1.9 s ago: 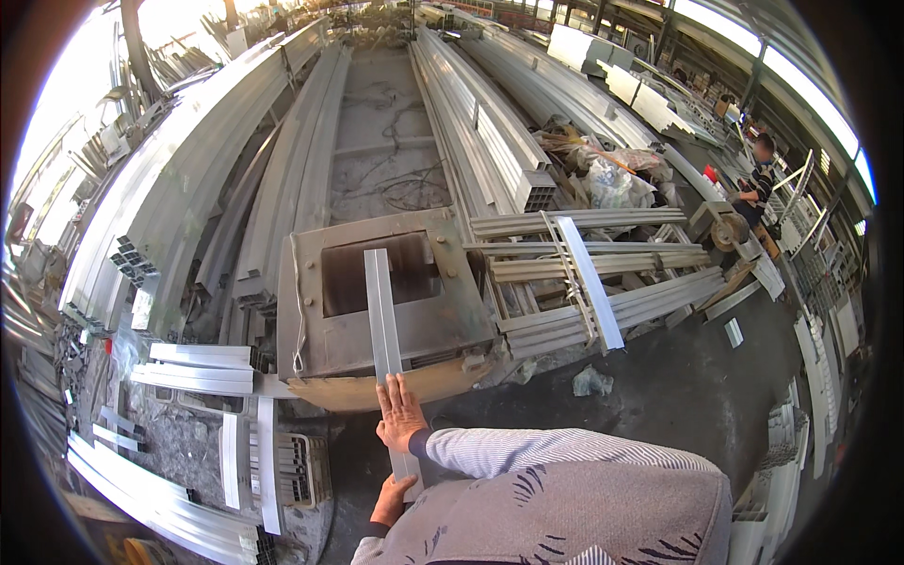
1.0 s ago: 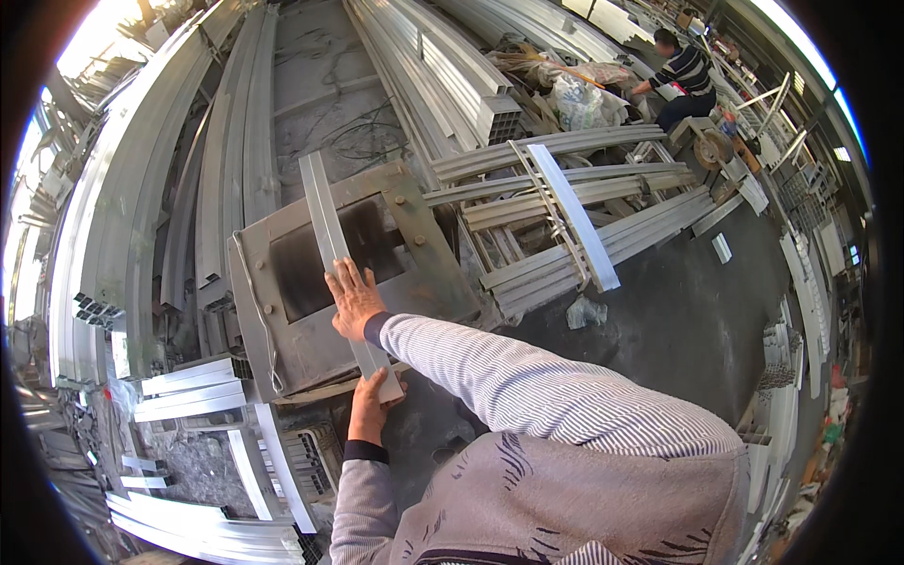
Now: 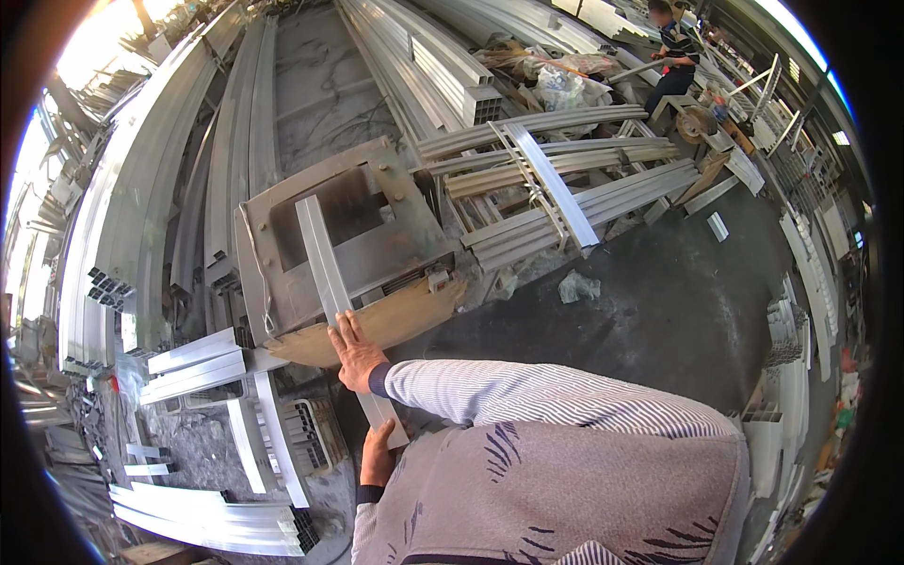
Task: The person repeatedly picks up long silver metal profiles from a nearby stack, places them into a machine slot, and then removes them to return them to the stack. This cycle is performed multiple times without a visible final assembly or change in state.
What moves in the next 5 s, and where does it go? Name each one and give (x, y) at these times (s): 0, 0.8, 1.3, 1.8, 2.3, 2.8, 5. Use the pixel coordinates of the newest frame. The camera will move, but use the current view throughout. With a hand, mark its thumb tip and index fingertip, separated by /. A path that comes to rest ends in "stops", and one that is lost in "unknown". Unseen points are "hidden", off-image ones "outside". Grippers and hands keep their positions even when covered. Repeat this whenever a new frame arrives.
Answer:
pair of silver aluminium tubes: (342, 319) (324, 294) (322, 199) (347, 258) (360, 322) (330, 225) (334, 192)
left hand: (389, 421)/(398, 420) (353, 398)/(380, 390) (358, 281)/(328, 286) (404, 360)/(375, 361) (424, 432)/(397, 435) (379, 321)/(351, 321) (374, 272)/(348, 273)
right hand: (345, 365)/(333, 326) (326, 329)/(323, 281) (314, 234)/(314, 205) (349, 306)/(340, 269) (369, 389)/(359, 350) (331, 272)/(325, 235) (329, 227)/(327, 193)

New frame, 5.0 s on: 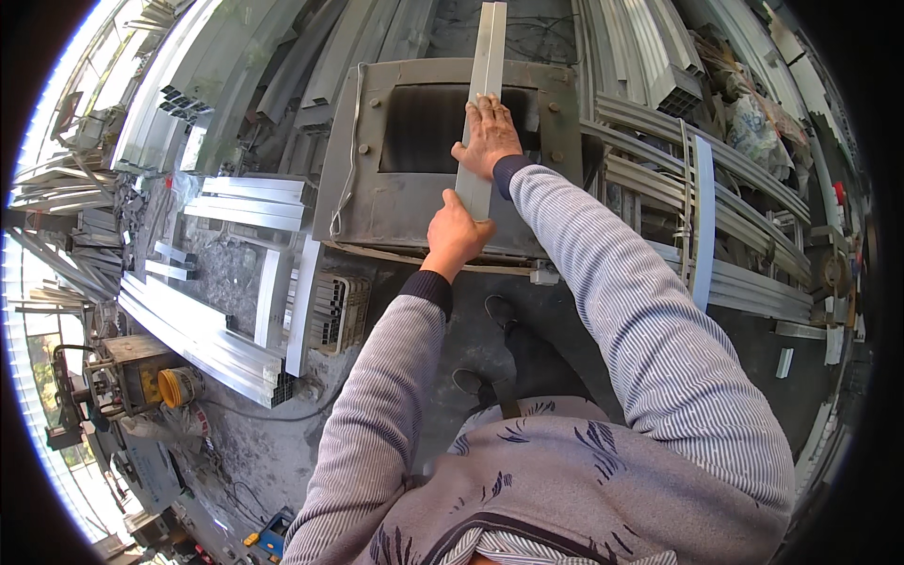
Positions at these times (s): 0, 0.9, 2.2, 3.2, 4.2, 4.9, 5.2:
pair of silver aluminium tubes: (483, 107) (472, 252) (482, 153) (447, 270) (467, 197) (448, 244) (431, 260)
left hand: (484, 224)/(454, 207) (473, 384)/(447, 368) (491, 247)/(501, 248) (444, 390)/(457, 379) (462, 341)/(434, 327) (443, 383)/(416, 369) (428, 396)/(403, 386)
right hand: (458, 143)/(473, 102) (446, 320)/(457, 276) (468, 187)/(504, 172) (428, 331)/(460, 308) (455, 227)/(455, 231) (433, 278)/(435, 280) (418, 296)/(424, 297)

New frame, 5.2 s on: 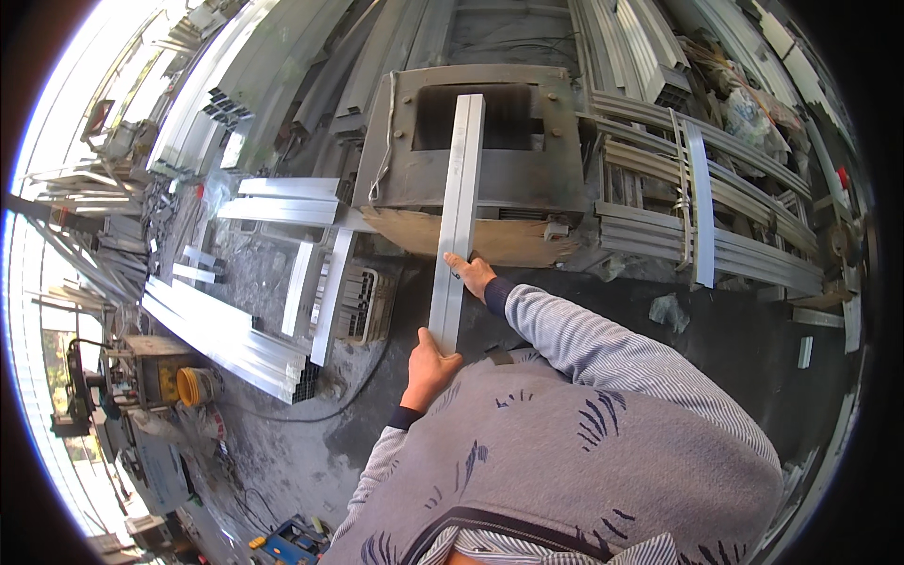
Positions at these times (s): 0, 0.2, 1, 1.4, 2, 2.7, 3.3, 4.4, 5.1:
pair of silver aluminium tubes: (456, 223) (446, 250) (425, 322) (397, 216) (499, 175) (501, 169) (484, 235) (494, 150) (487, 212)
left hand: (454, 352)/(430, 343) (438, 377)/(416, 368) (389, 439)/(369, 422) (375, 355)/(344, 347) (501, 278)/(505, 274) (503, 275)/(505, 271) (478, 352)/(482, 344) (493, 245)/(494, 251) (482, 325)/(484, 325)
right hand: (445, 255)/(450, 263) (433, 287)/(445, 294) (453, 290)/(429, 290) (391, 245)/(411, 222) (483, 181)/(512, 166) (488, 177)/(511, 144) (468, 253)/(496, 217) (479, 157)/(503, 124) (469, 227)/(498, 191)

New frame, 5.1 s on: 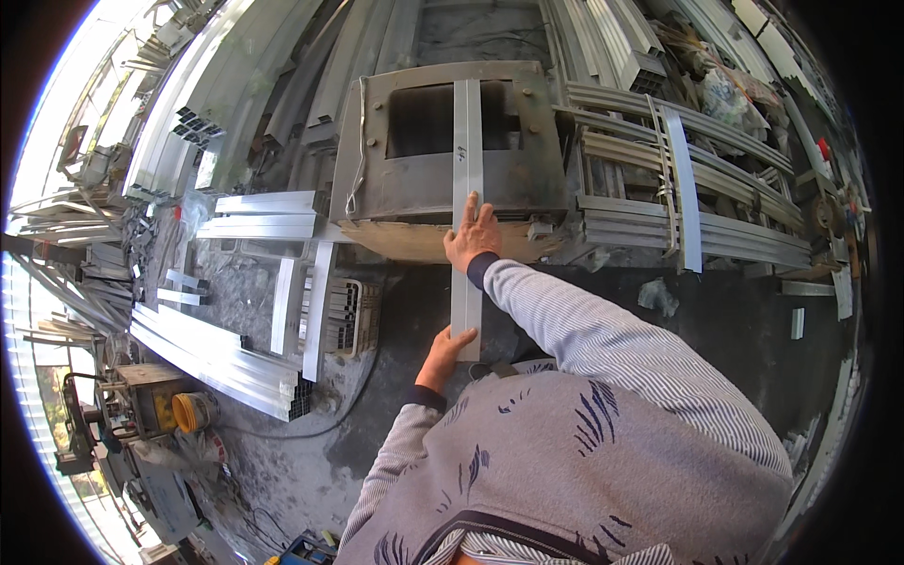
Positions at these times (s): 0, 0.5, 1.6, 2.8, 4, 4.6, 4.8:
pair of silver aluminium tubes: (468, 216) (450, 243) (463, 114) (444, 238) (468, 163) (465, 213) (461, 227)
left hand: (472, 331)/(474, 330) (463, 382)/(464, 367) (479, 217)/(449, 208) (461, 363)/(430, 352) (485, 283)/(453, 273) (479, 340)/(448, 326) (469, 355)/(440, 342)
right hand: (450, 233)/(477, 193) (433, 279)/(460, 239) (447, 143)/(456, 108) (428, 283)/(436, 244) (453, 200)/(460, 161) (446, 258)/(456, 215) (442, 273)/(452, 230)

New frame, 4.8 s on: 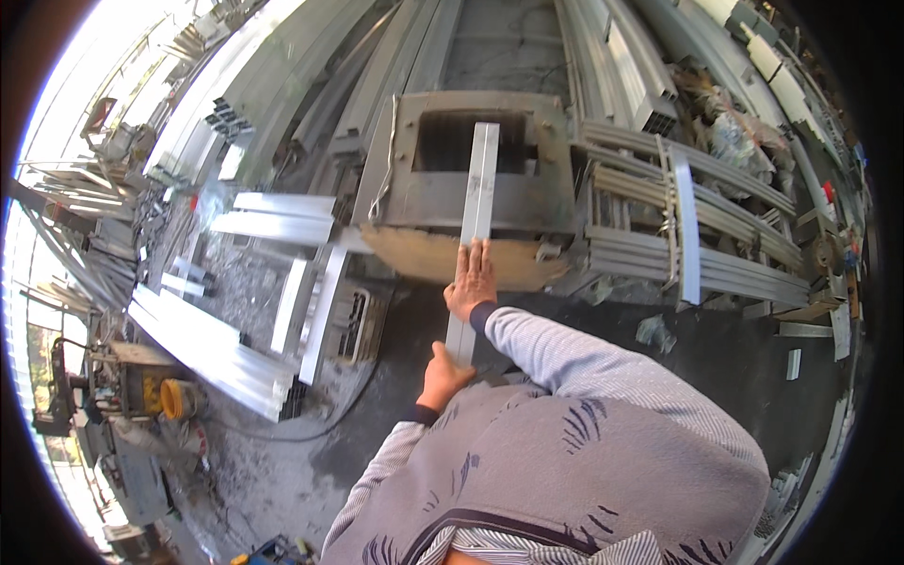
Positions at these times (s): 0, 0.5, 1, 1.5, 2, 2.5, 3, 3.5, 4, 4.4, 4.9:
pair of silver aluminium tubes: (475, 243) (472, 220) (492, 132) (499, 177) (499, 217) (489, 238) (470, 273) (470, 287) (478, 299) (480, 296) (481, 247)
left hand: (470, 367)/(444, 352) (473, 346)/(447, 331) (496, 222)/(467, 212) (508, 289)/(479, 278) (505, 340)/(477, 328) (490, 361)/(464, 348) (472, 393)/(444, 379) (471, 404)/(443, 383) (465, 401)/(450, 389) (480, 401)/(476, 393) (484, 356)/(483, 351)
right hand: (453, 284)/(466, 245) (452, 263)/(463, 225) (475, 149)/(485, 119) (484, 209)/(491, 172) (481, 260)/(490, 219) (470, 279)/(480, 238) (452, 316)/(462, 276) (472, 298)/(482, 288) (479, 306)/(482, 302) (477, 314)/(488, 307) (459, 267)/(476, 225)

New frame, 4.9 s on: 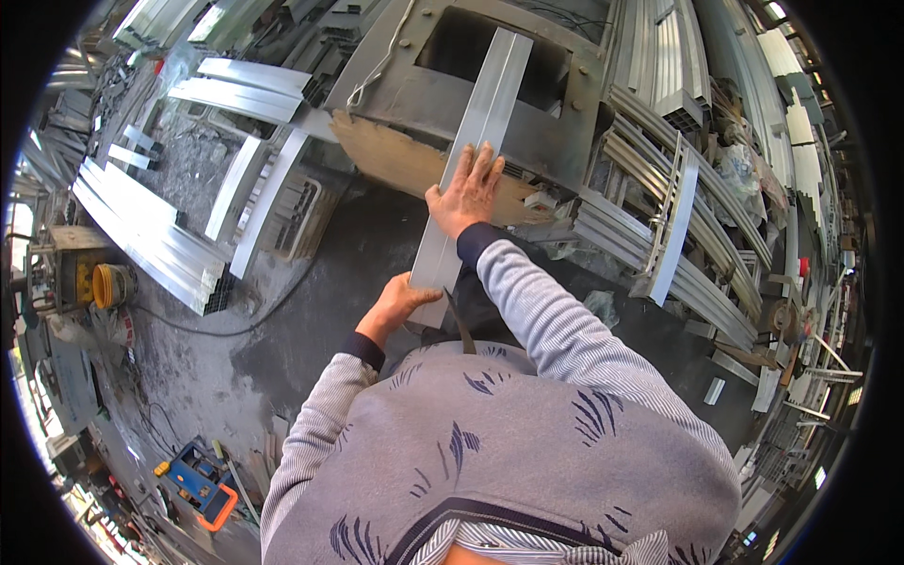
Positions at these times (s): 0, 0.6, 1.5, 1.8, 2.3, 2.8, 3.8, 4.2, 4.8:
pair of silver aluminium tubes: (469, 172) (524, 94) (474, 186) (471, 184) (519, 90) (510, 141) (440, 185) (464, 128) (512, 79)
left hand: (441, 295)/(439, 287) (505, 182)/(502, 180) (437, 309)/(437, 298) (436, 308)/(435, 297) (491, 177)/(489, 180) (475, 252)/(472, 246) (415, 310)/(411, 299) (413, 245)/(440, 255) (481, 190)/(446, 159)
right hand: (436, 187)/(471, 146) (498, 91)/(528, 62) (442, 211)/(473, 171) (439, 211)/(469, 171) (493, 89)/(523, 61) (484, 154)/(513, 119) (411, 210)/(440, 167) (444, 130)/(483, 97) (481, 88)/(510, 59)

